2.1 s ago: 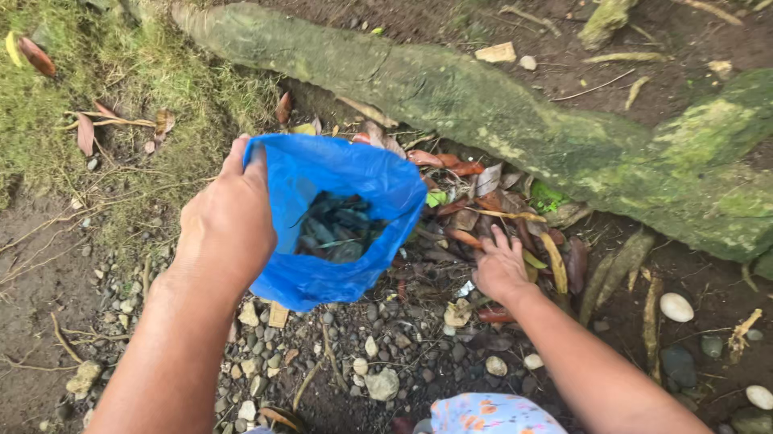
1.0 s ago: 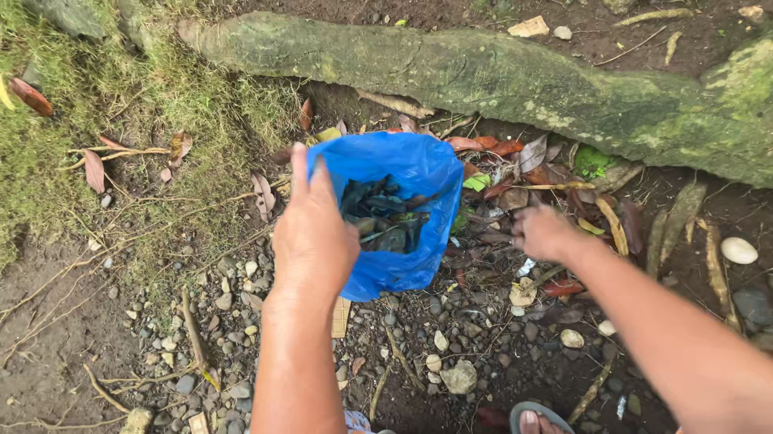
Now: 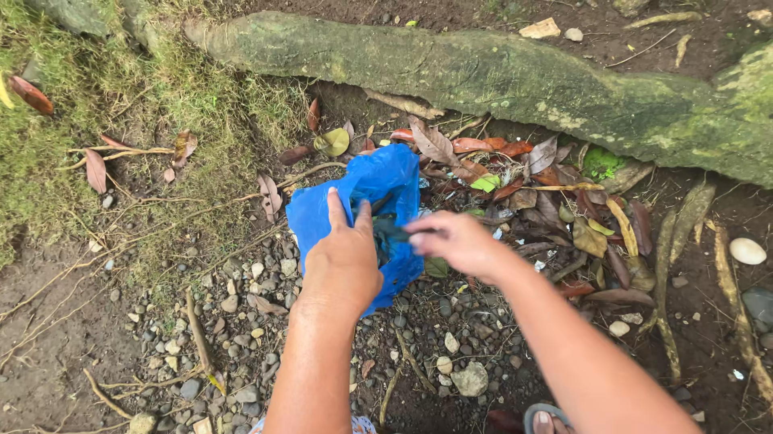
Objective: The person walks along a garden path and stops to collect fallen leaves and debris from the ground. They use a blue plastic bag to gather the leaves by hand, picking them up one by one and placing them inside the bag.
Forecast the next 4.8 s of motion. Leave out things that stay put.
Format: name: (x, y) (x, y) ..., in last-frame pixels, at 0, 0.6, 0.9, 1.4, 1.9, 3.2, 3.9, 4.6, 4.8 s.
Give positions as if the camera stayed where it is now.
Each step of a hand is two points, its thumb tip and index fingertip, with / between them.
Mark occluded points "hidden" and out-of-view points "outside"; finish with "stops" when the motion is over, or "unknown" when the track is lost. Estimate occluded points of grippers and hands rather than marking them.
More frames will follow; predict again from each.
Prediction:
small maroon leaf: hidden (476, 280) (476, 272) (467, 234) hidden hidden hidden hidden hidden
thin reddish-brown leaf: hidden hidden hidden hidden hidden hidden hidden (497, 271) (476, 235)
left hand: (366, 273)/(360, 199) (373, 255)/(351, 188) (374, 255)/(357, 191) (354, 255)/(352, 200) (354, 249)/(346, 194) (355, 248)/(345, 196) (356, 249)/(345, 189) stops
right hand: (416, 238)/(411, 232) (479, 294)/(477, 277) (479, 291)/(478, 275) (479, 242)/(480, 241) (485, 253)/(480, 250) (488, 279)/(499, 257) (447, 270)/(446, 252) (494, 279)/(495, 271) (482, 248)/(486, 246)

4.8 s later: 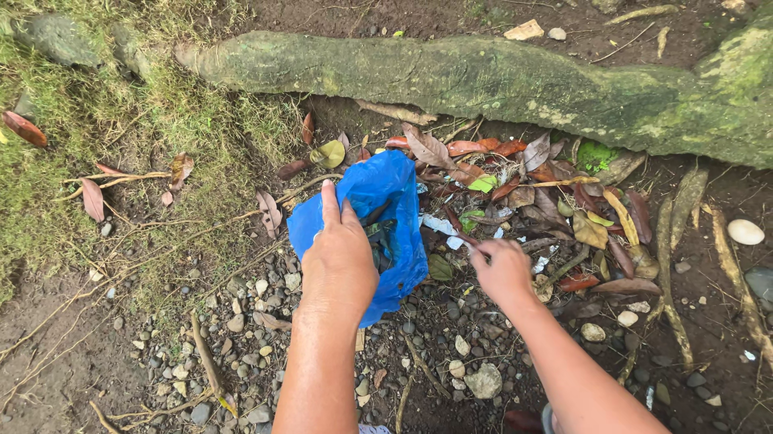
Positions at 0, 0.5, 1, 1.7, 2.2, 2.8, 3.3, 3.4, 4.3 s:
glossy red leaf: (577, 283) (577, 283) (578, 275) (593, 260) (394, 231) hidden hidden hidden hidden
left hand: (349, 256)/(336, 199) (349, 253)/(338, 197) (348, 252)/(338, 194) (350, 252)/(341, 194) (369, 243)/(357, 190) (358, 250)/(360, 189) (356, 255)/(357, 187) (356, 257)/(356, 187) (354, 258)/(354, 193)
right hand: (473, 252)/(477, 250) (430, 251)/(431, 224) (538, 287)/(563, 275) (570, 263)/(576, 260) (423, 260)/(419, 238) (573, 283)/(594, 274) (576, 289)/(598, 281) (579, 290)/(604, 292) (466, 291)/(467, 274)

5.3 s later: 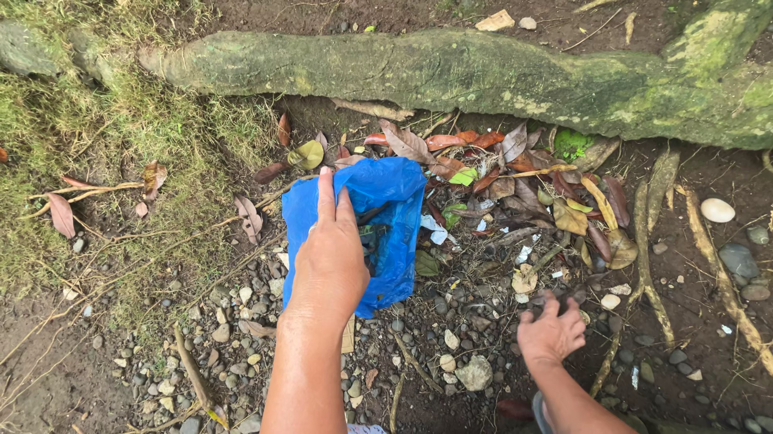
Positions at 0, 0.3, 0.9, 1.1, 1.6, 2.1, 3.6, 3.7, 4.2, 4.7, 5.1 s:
dark brown leaf: (572, 297) (564, 302) (407, 250) (383, 240) (383, 240) (383, 240) hidden hidden hidden hidden hidden
blackish leaf clump: hidden hidden hidden hidden hidden hidden (462, 297) (462, 297) (445, 291) (461, 276) (394, 222)
right hand: (524, 314)/(547, 294) (531, 311)/(560, 300) (428, 274)/(416, 265) (410, 294)/(406, 261) (515, 314)/(533, 296) (521, 309)/(540, 300) (468, 311)/(469, 290) (464, 303)/(460, 283) (441, 299)/(444, 282) (458, 278)/(459, 269) (398, 235)/(400, 220)

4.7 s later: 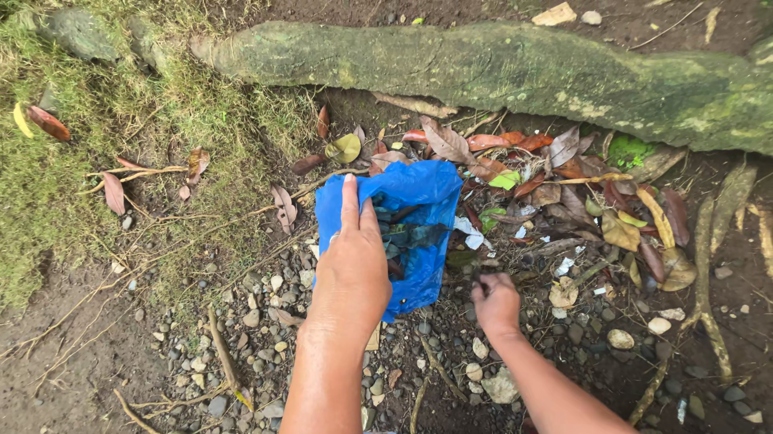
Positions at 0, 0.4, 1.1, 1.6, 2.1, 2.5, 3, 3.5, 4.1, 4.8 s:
blackish leaf clump: (481, 285) (417, 226) hidden hidden hidden hidden hidden hidden hidden hidden
broad yellow-brown leaf: (620, 231) (620, 231) (620, 231) (614, 225) (613, 216) hidden hidden hidden hidden hidden
small olive-brown leaf: hidden hidden hidden hidden hidden (617, 258) (617, 258) (621, 261) (538, 218) hidden
left hand: (359, 254)/(360, 199) (372, 248)/(371, 191) (359, 243)/(359, 188) (357, 244)/(358, 190) (359, 248)/(360, 184) (363, 247)/(360, 180) (357, 251)/(355, 183) (358, 251)/(356, 184) stops
right hand: (477, 286)/(479, 277) (421, 239)/(424, 224) (484, 256)/(486, 247) (572, 261)/(597, 241) (572, 236)/(607, 218) (418, 272)/(410, 251) (593, 281)/(614, 272) (597, 281)/(621, 269) (523, 248)/(535, 233) (492, 262)/(503, 236)

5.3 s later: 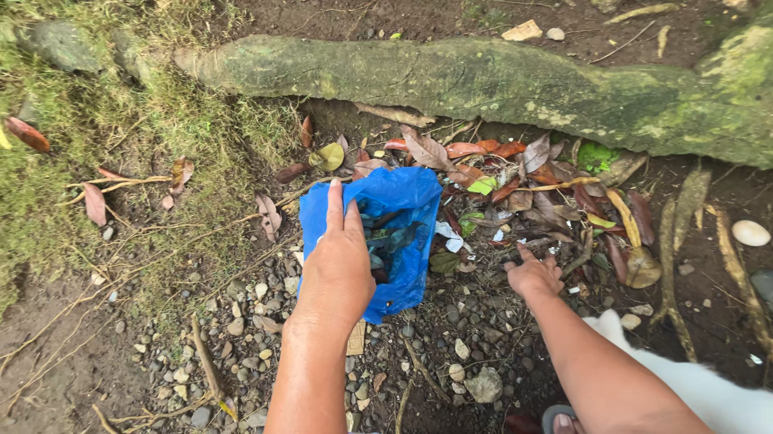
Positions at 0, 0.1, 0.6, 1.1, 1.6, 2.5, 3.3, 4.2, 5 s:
dark grey leaf scrap: (537, 245) (537, 245) (533, 246) (394, 252) hidden hidden hidden hidden hidden
right hand: (507, 265)/(523, 244) (507, 264)/(523, 246) (519, 259)/(527, 252) (415, 279)/(404, 265) (495, 245)/(494, 235) (496, 284)/(498, 274) (446, 272)/(440, 258) (645, 325)/(658, 327) (520, 280)/(535, 275)

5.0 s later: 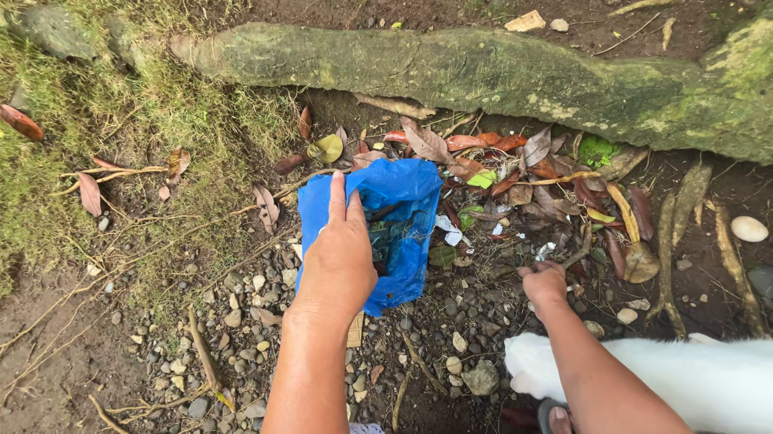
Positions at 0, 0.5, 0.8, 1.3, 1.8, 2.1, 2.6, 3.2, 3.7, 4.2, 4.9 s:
white wrapper scrap: (545, 252) (464, 247) hidden hidden hidden hidden hidden hidden hidden hidden hidden
curved brown stick: (576, 254) (576, 254) (576, 254) (576, 254) (576, 254) (567, 283) (531, 265) (531, 265) (531, 265) (538, 275) hidden
thin dark leaf: hidden hidden hidden hidden (579, 275) (588, 282) (525, 268) (420, 244) hidden hidden hidden
right hand: (524, 270)/(540, 265) (476, 249)/(467, 242) (435, 264)/(434, 243) (561, 306)/(566, 289) (557, 298)/(572, 279) (577, 292)/(592, 306) (573, 258)/(602, 294) (411, 255)/(414, 239) (513, 296)/(517, 280) (521, 269)/(538, 283) (427, 258)/(423, 244)

